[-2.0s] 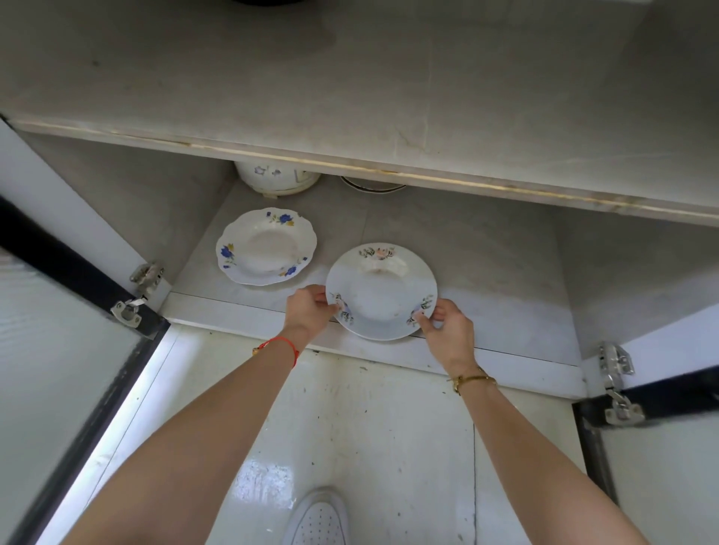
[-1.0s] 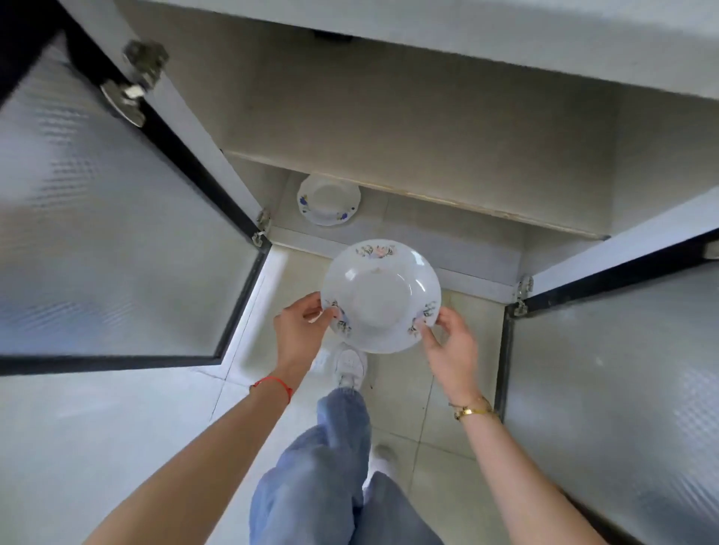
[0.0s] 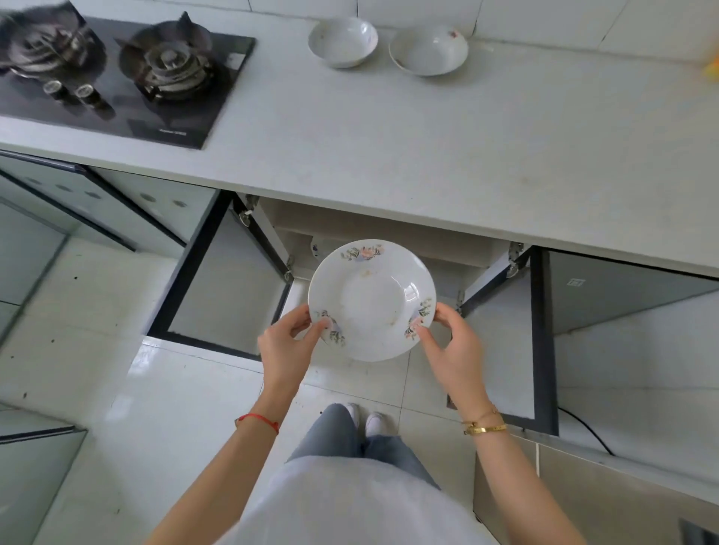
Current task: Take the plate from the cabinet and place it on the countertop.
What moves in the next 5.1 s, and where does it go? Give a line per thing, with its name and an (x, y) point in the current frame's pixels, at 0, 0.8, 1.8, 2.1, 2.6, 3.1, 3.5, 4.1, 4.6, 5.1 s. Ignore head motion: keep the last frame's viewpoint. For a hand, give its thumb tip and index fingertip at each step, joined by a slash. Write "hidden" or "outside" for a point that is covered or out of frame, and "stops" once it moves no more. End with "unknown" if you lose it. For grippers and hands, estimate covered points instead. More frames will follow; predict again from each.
round white plate with pink flowers: (372, 299) (313, 138) (314, 107) stops
left hand: (325, 320)/(323, 307) (270, 144)/(270, 134) (279, 107)/(280, 97) (280, 110)/(280, 94) (259, 91)/(257, 82) (236, 125)/(234, 107) (195, 214)/(198, 197) (154, 344)/(157, 320) (186, 329)/(189, 307) (230, 292)/(231, 276)
right hand: (418, 325)/(423, 305) (345, 150)/(349, 140) (337, 111)/(346, 108) (337, 115)/(347, 112) (364, 104)/(373, 88) (376, 130)/(381, 112) (357, 209)/(362, 187) (349, 339)/(355, 315) (366, 321)/(370, 299) (374, 293)/(378, 278)

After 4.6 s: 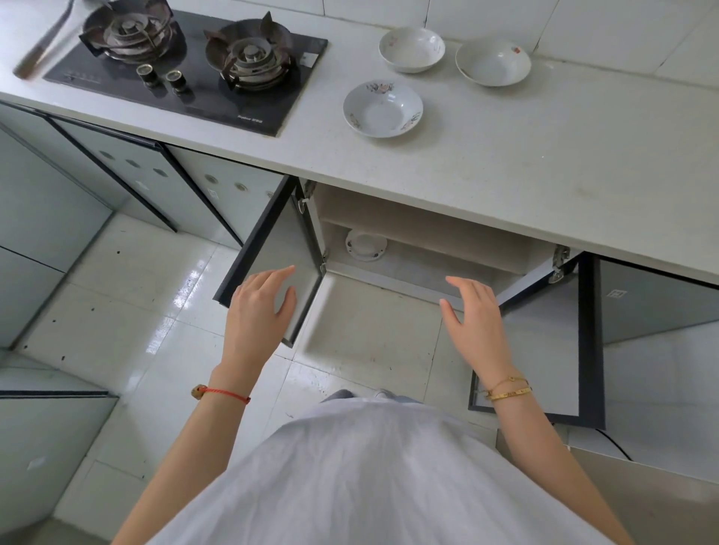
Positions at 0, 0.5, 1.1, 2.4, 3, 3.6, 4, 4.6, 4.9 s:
scalloped white plate with blue flowers: (366, 243) (366, 243) (366, 243) (363, 249) (359, 262) (359, 291) (373, 301) (394, 264) (412, 228)
left hand: (289, 289)/(291, 271) (315, 264)/(315, 251) (334, 257)/(333, 252) (347, 257)/(345, 255) (342, 270)/(341, 263) (336, 305)/(334, 296) (338, 321)/(333, 305) (351, 280)/(345, 258) (368, 238)/(368, 217)
right hand: (444, 300)/(448, 281) (440, 280)/(443, 267) (391, 263)/(395, 258) (377, 256)/(380, 255) (376, 271)/(378, 265) (385, 306)/(389, 296) (412, 323)/(417, 306) (436, 293)/(444, 272) (451, 257)/(460, 238)

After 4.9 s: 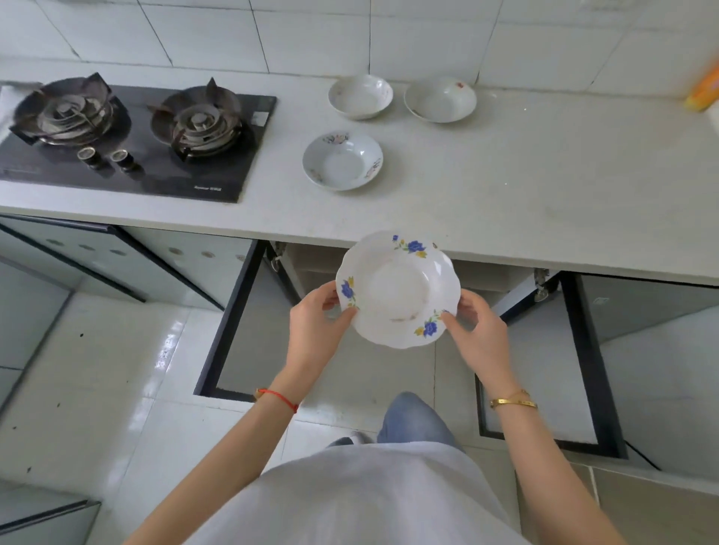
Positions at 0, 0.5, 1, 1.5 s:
scalloped white plate with blue flowers: (398, 289) (436, 180) (442, 148) (444, 153)
left hand: (355, 310)/(350, 287) (400, 198)/(395, 186) (414, 169)/(409, 165) (417, 174)/(410, 170)
right hand: (443, 314)/(449, 293) (470, 203)/(473, 190) (474, 165)/(475, 157) (471, 169)/(473, 161)

